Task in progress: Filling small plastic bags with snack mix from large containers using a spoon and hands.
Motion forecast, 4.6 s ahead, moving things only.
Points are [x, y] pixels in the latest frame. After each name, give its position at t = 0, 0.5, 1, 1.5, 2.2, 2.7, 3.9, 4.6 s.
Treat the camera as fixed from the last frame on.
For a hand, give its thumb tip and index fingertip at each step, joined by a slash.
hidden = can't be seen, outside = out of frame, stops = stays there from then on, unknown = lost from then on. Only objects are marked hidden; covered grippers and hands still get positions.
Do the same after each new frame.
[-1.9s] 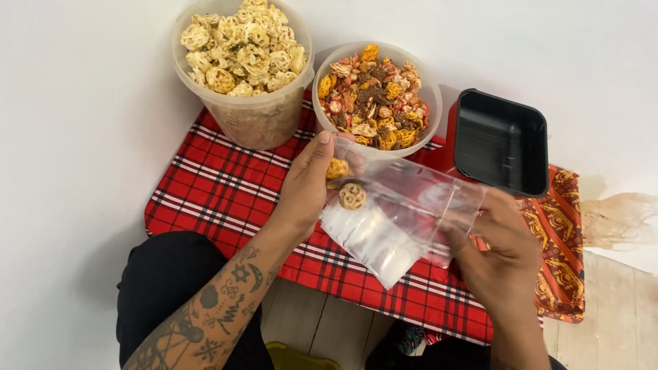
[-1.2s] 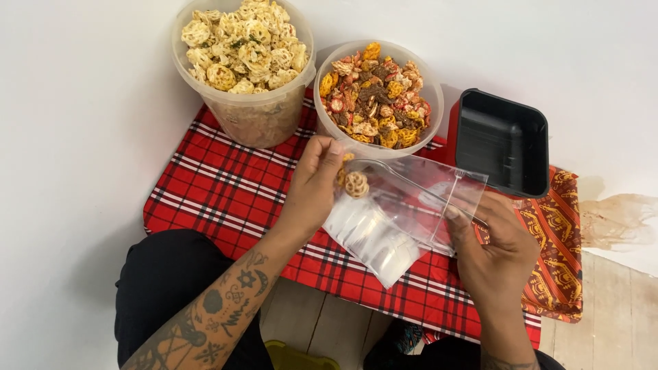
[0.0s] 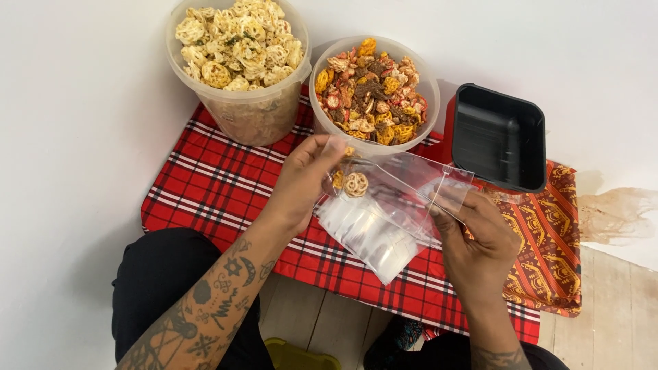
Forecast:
clear zip plastic bag: [399, 190] [401, 178] [396, 187] [393, 175] [393, 184] [389, 189] [394, 192] [375, 207]
metal spoon: [413, 193] [448, 185] [424, 195] [418, 182] [416, 188] [405, 194] [414, 189] [400, 212]
left hand: [340, 148]/[349, 144] [330, 145]/[338, 141] [330, 145]/[340, 143] [321, 144]/[332, 137] [321, 139]/[331, 142] [325, 144]/[332, 149] [332, 144]/[348, 142] [383, 253]/[392, 170]
right hand: [430, 211]/[436, 195] [481, 200]/[491, 196] [452, 208]/[458, 206] [455, 207]/[460, 196] [450, 210]/[457, 197] [429, 206]/[430, 200] [446, 207]/[446, 196] [404, 223]/[405, 208]

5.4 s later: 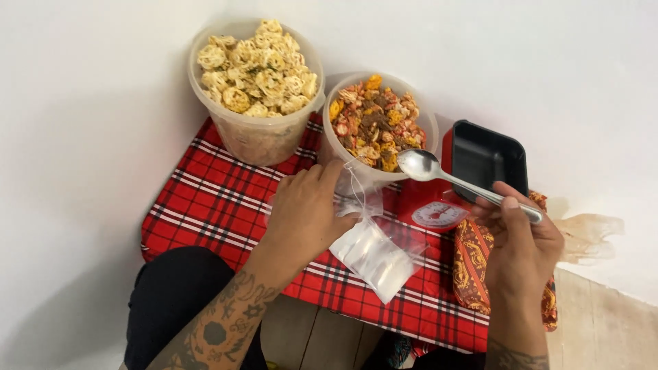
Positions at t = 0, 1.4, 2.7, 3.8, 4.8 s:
clear zip plastic bag: [347, 190] [327, 161] [334, 168] stops
metal spoon: [468, 187] [431, 133] [413, 120] [416, 121] [426, 135]
left hand: [352, 218]/[338, 168] [339, 189]/[309, 135] [341, 203]/[315, 145] [338, 206]/[315, 148] [342, 201]/[323, 145]
right hand: [510, 201]/[499, 186] [458, 134]/[448, 131] [437, 118]/[430, 113] [442, 118]/[434, 117] [462, 131]/[451, 128]

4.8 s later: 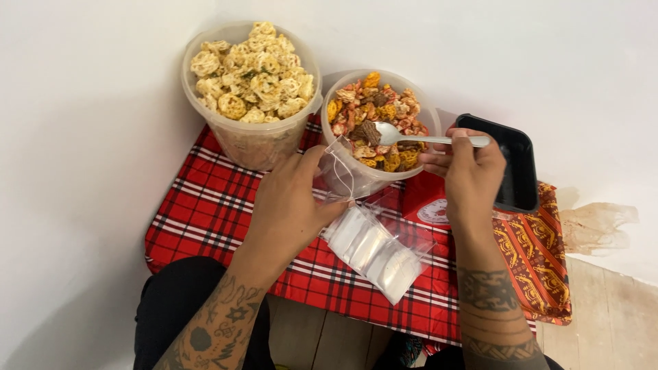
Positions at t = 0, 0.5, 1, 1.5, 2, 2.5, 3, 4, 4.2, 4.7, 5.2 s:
clear zip plastic bag: [339, 173] [363, 191] [397, 206] [398, 210] [401, 217] [398, 217] [388, 206] [350, 184] [350, 187] [352, 188] [342, 182]
metal spoon: [427, 139] [477, 187] [430, 215] [439, 223] [436, 226] [439, 228] [447, 222] [465, 143] [444, 143] [457, 140] [412, 136]
left hand: [345, 208]/[324, 152] [359, 221]/[351, 168] [393, 238]/[405, 180] [400, 233]/[411, 176] [402, 231]/[419, 185] [399, 231]/[418, 186] [383, 229]/[395, 175] [345, 221]/[332, 164] [345, 223]/[332, 166] [347, 224]/[333, 165] [342, 218]/[324, 163]
right hand: [463, 134]/[452, 131] [522, 179]/[506, 174] [443, 225]/[441, 212] [477, 237]/[480, 236] [449, 243]/[451, 242] [456, 240]/[465, 242] [476, 231]/[477, 229] [492, 143]/[486, 140] [454, 141]/[451, 141] [493, 132]/[484, 132] [441, 127]/[439, 121]

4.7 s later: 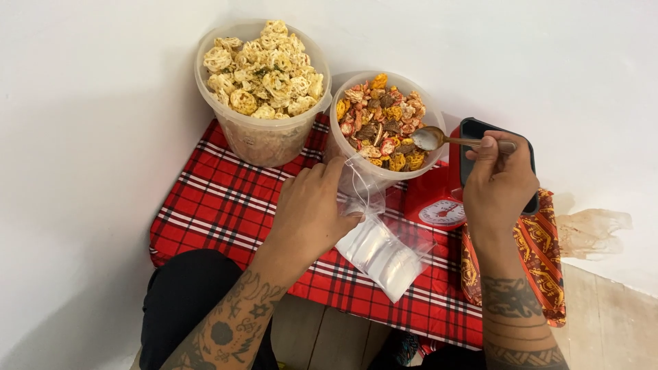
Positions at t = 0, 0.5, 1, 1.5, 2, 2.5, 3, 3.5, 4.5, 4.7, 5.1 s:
clear zip plastic bag: [357, 185] [348, 179] [348, 178] [354, 181] [367, 195] [377, 202] [396, 215] [394, 227] [436, 219] [431, 217] [419, 210]
metal spoon: [461, 142] [417, 137] [412, 125] [433, 132] [486, 187] [480, 207] [438, 223] [442, 235] [459, 213] [455, 211] [466, 214]
left hand: [351, 220]/[339, 163] [347, 214]/[331, 160] [346, 213]/[332, 157] [352, 214]/[338, 160] [368, 220]/[358, 168] [377, 228]/[372, 176] [411, 262]/[408, 193] [427, 259]/[415, 211] [409, 202]/[391, 170] [361, 174]/[374, 172] [350, 174]/[360, 172]
right hand: [495, 135]/[487, 134] [445, 128]/[444, 123] [439, 122]/[437, 117] [469, 126]/[467, 122] [527, 180]/[529, 176] [510, 202]/[515, 200] [457, 221]/[463, 208] [468, 237]/[475, 231] [500, 214]/[494, 217] [502, 215]/[496, 217] [515, 228]/[518, 225]

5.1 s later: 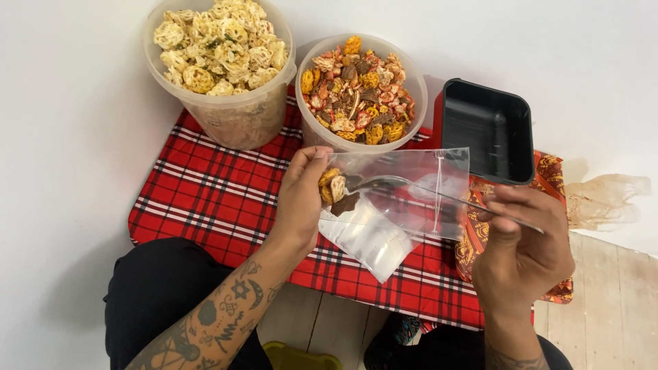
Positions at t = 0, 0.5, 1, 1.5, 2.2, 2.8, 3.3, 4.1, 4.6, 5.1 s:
clear zip plastic bag: [397, 192] [395, 191] [392, 189] [398, 201] [387, 196] [390, 197] [387, 216] [325, 155] [312, 145] [313, 149]
metal spoon: [442, 195] [432, 203] [441, 197] [439, 194] [437, 191] [419, 190] [412, 208] [456, 154] [405, 101] [394, 102]
left hand: [319, 156]/[332, 154] [315, 152]/[330, 152] [311, 151]/[329, 150] [322, 157]/[337, 155] [319, 161]/[332, 157] [326, 156]/[328, 145] [392, 288]/[389, 160] [326, 187]/[310, 132] [318, 181]/[292, 121] [320, 185]/[295, 128]
right hand: [496, 209]/[501, 206] [474, 210]/[480, 215] [486, 209]/[490, 209] [494, 202]/[488, 198] [489, 188]/[478, 191] [472, 194]/[460, 196] [444, 210]/[446, 209] [513, 153]/[505, 138] [441, 75]/[437, 70] [424, 79]/[420, 75]

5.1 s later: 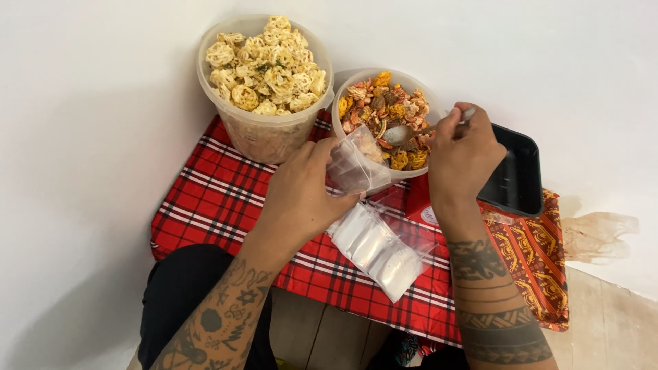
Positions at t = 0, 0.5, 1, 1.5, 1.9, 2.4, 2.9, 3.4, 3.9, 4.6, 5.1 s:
clear zip plastic bag: [352, 164] [329, 164] [335, 167] [365, 181] [390, 205] [392, 202] [410, 210] [426, 223] [427, 222] [421, 217] [423, 217]
metal spoon: [427, 128] [423, 134] [419, 130] [474, 160] [493, 193] [485, 198] [457, 224] [443, 231] [440, 222] [453, 223] [452, 223]
left hand: [356, 198]/[336, 144] [330, 191]/[309, 154] [333, 194]/[312, 162] [370, 206]/[351, 173] [408, 230]/[373, 186] [411, 228]/[377, 185] [416, 235]/[415, 186] [425, 242]/[436, 194] [352, 162]/[370, 169] [344, 157]/[362, 164] [347, 159]/[363, 165]
right hand: [457, 110]/[452, 106] [459, 125]/[454, 122] [456, 124]/[452, 122] [517, 153]/[512, 150] [536, 191]/[530, 189] [527, 196]/[522, 195] [484, 234]/[490, 221] [446, 240]/[446, 226] [491, 232]/[483, 221] [487, 239]/[494, 238] [492, 238]/[495, 234]

